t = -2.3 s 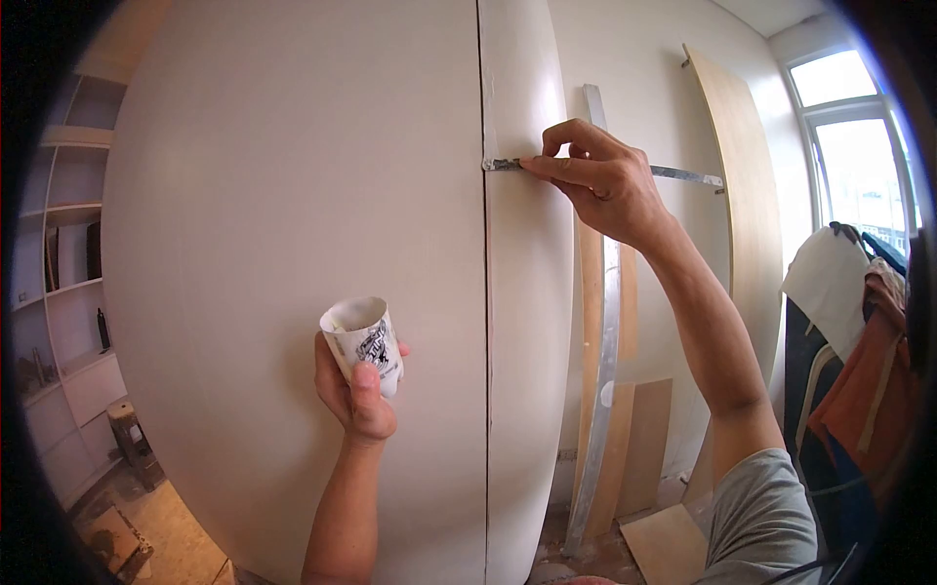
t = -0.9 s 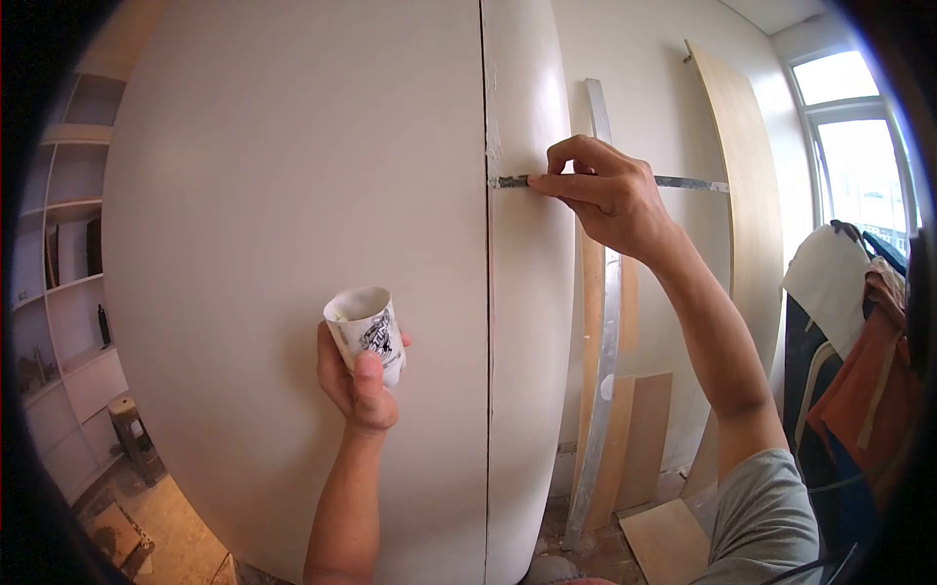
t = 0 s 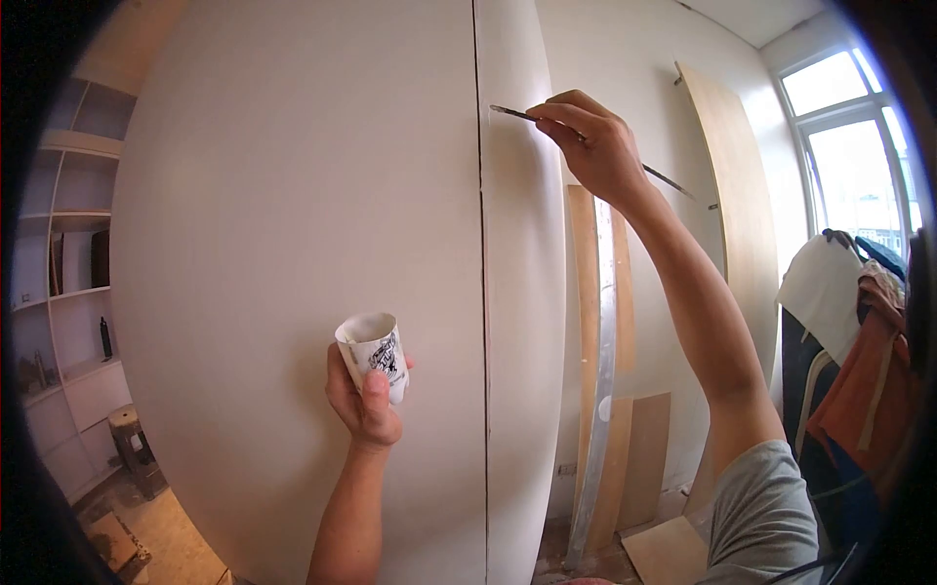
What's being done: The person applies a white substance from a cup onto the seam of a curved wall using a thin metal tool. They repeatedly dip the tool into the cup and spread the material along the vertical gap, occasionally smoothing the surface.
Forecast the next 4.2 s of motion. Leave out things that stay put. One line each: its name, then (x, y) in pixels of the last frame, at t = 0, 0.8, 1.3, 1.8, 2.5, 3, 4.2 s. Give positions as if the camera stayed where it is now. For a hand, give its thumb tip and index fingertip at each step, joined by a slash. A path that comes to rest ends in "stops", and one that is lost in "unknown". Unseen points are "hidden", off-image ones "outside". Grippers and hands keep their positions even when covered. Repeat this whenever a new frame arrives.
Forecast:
thin metal blade: (593, 146) (593, 138) (593, 154) (595, 195) (602, 205) (595, 235) (595, 212)
right hand: (542, 117)/(532, 111) (536, 111)/(527, 106) (540, 134)/(528, 129) (544, 183)/(530, 176) (555, 189)/(545, 184) (544, 232)/(533, 229) (544, 208)/(529, 206)

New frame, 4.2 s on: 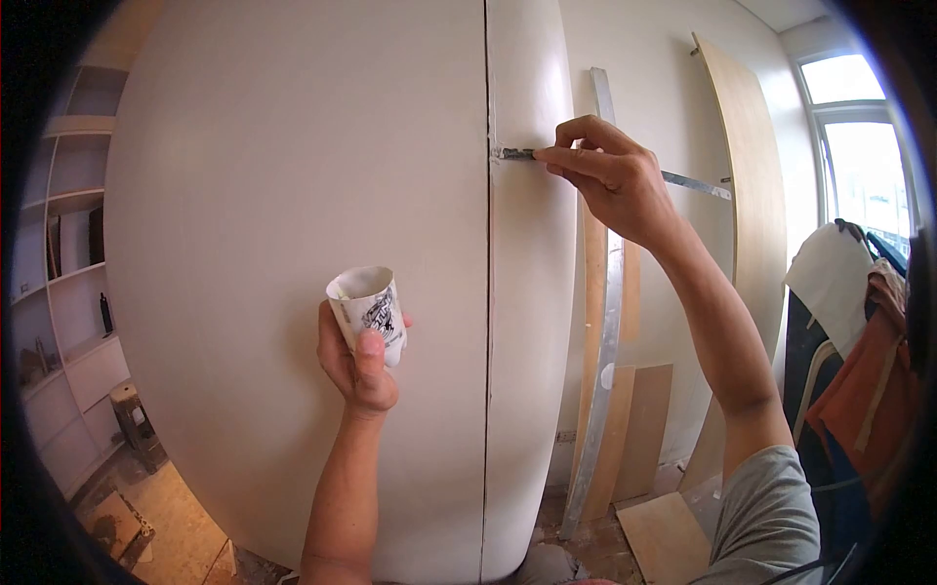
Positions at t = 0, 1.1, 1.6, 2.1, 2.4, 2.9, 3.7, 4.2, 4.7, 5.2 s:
thin metal blade: (611, 168) (608, 178) (610, 182) (610, 194) (610, 200) (611, 207) (594, 229) (598, 164) (597, 216) (602, 194)
left hand: (369, 326)/(368, 290) (367, 325)/(366, 289) (364, 327)/(360, 278) (367, 324)/(368, 289) (369, 325)/(368, 290) (368, 325)/(367, 288) (346, 322)/(347, 279) (351, 320)/(354, 289) (350, 321)/(354, 287) (348, 321)/(348, 277)
right hand: (555, 160)/(538, 158) (553, 172)/(542, 170) (559, 179)/(545, 180) (556, 190)/(542, 191) (559, 199)/(543, 198) (559, 205)/(543, 204) (544, 228)/(527, 228) (543, 133)/(533, 130) (546, 201)/(536, 198) (543, 171)/(536, 168)

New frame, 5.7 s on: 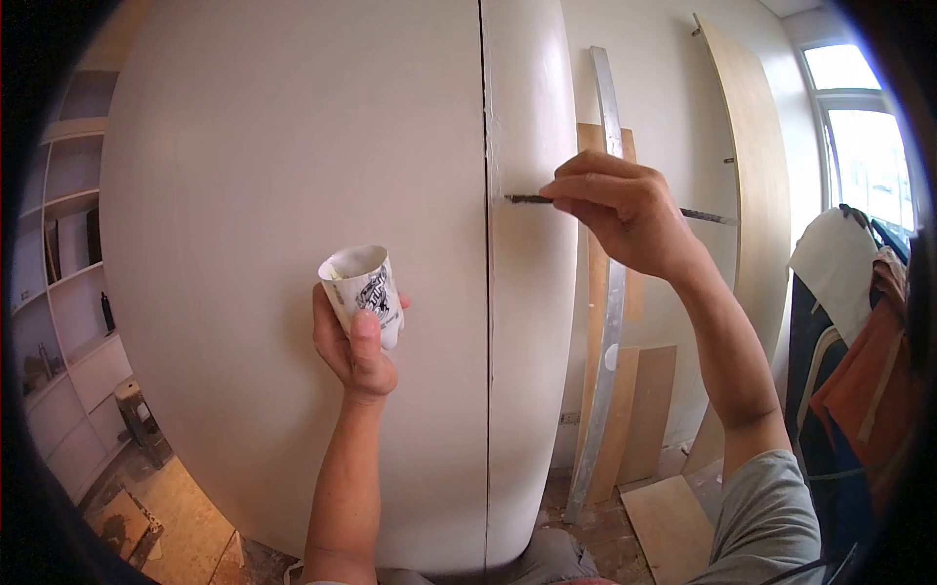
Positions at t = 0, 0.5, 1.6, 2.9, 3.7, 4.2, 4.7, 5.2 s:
white printed paper cup: (360, 291) (365, 290) (365, 290) (369, 292) (379, 295) (377, 304) (379, 315) (448, 427)
thin metal blade: (618, 206) (612, 210) (617, 205) (626, 214) (608, 182) (619, 249) (582, 239) (580, 424)
left hand: (360, 308)/(354, 258) (367, 304)/(364, 270) (367, 304)/(365, 270) (370, 304)/(367, 265) (382, 313)/(369, 275) (387, 322)/(369, 280) (390, 330)/(368, 288) (464, 462)/(432, 393)
right hand: (559, 199)/(549, 193) (558, 207)/(543, 203) (567, 203)/(545, 195) (577, 201)/(560, 191) (592, 171)/(580, 152) (573, 182)/(569, 177) (569, 230)/(562, 221) (563, 429)/(558, 397)

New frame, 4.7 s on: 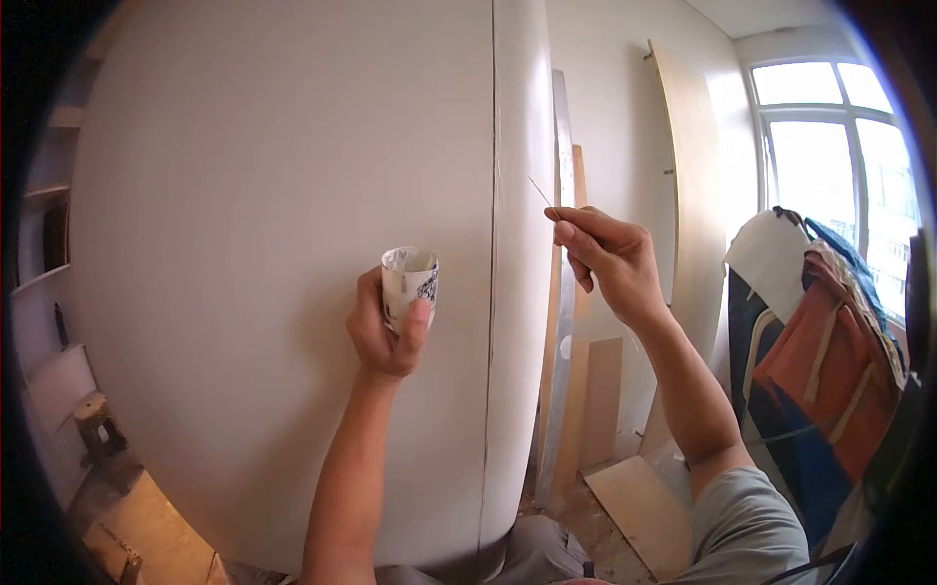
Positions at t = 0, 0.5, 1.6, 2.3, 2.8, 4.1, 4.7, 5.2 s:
white printed paper cup: (410, 287) (464, 380) (469, 445) (456, 450) (438, 414) (428, 373) (427, 372) (382, 284)
thin metal blade: (565, 228) (570, 362) (579, 399) (543, 404) (547, 347) (529, 228) (553, 208) (573, 136)
left hand: (423, 297)/(397, 267) (481, 407)/(447, 354) (493, 464)/(474, 419) (472, 469)/(442, 429) (455, 433)/(426, 399) (447, 386)/(411, 353) (447, 383)/(411, 350) (389, 291)/(370, 259)
right hand: (559, 221)/(549, 216) (557, 369)/(552, 344) (538, 452)/(540, 437) (543, 414)/(528, 404) (547, 356)/(536, 338) (544, 246)/(527, 222) (565, 223)/(549, 204) (570, 148)/(571, 141)

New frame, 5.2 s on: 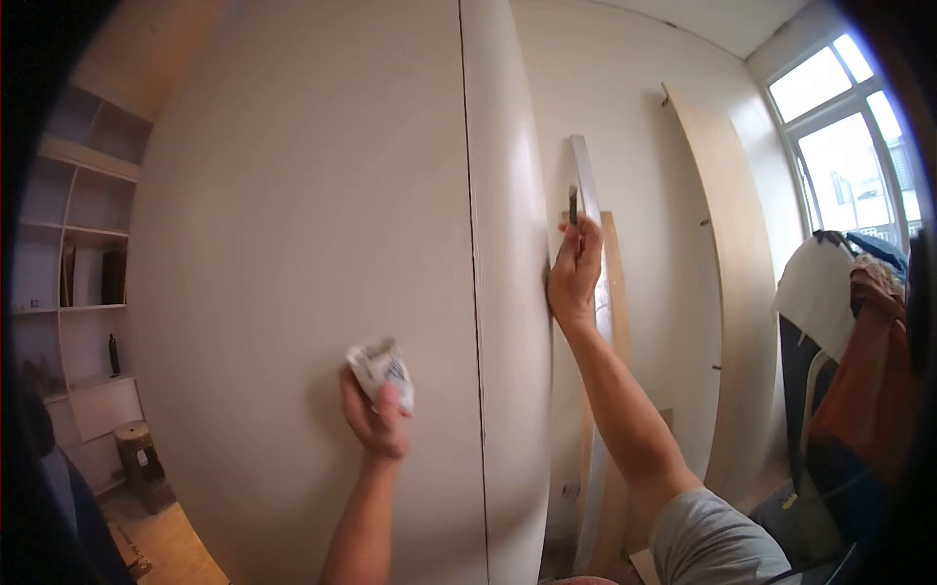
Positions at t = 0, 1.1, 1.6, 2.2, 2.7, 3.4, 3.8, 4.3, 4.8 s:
white printed paper cup: (381, 374) (354, 213) (375, 206) (376, 285) (369, 108) (383, 45) stops
thin metal blade: (574, 212) (558, 140) hidden hidden (535, 87) (513, 34) stops
left hand: (383, 381)/(374, 351) (360, 206)/(344, 215) (398, 208)/(373, 213) (399, 274)/(389, 278) (379, 91)/(373, 124) (395, 35)/(374, 54) stops
right hand: (572, 225)/(573, 217) (554, 150)/(558, 141) (486, 186)/(491, 182) (562, 169)/(562, 175) (543, 89)/(533, 82) (506, 47)/(477, 36) stops

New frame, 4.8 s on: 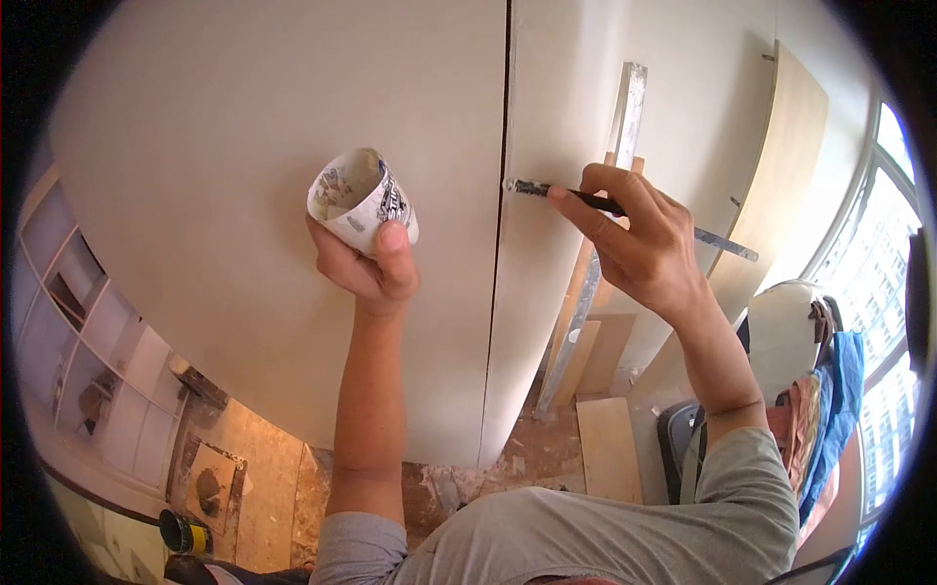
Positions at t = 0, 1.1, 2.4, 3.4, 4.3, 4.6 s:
thin metal blade: (631, 212) (611, 244) (600, 256) stops
right hand: (598, 211)/(558, 191) (588, 243)/(555, 227) (582, 256)/(547, 240) (583, 259)/(554, 240) (578, 254)/(548, 243) (573, 250)/(548, 239)

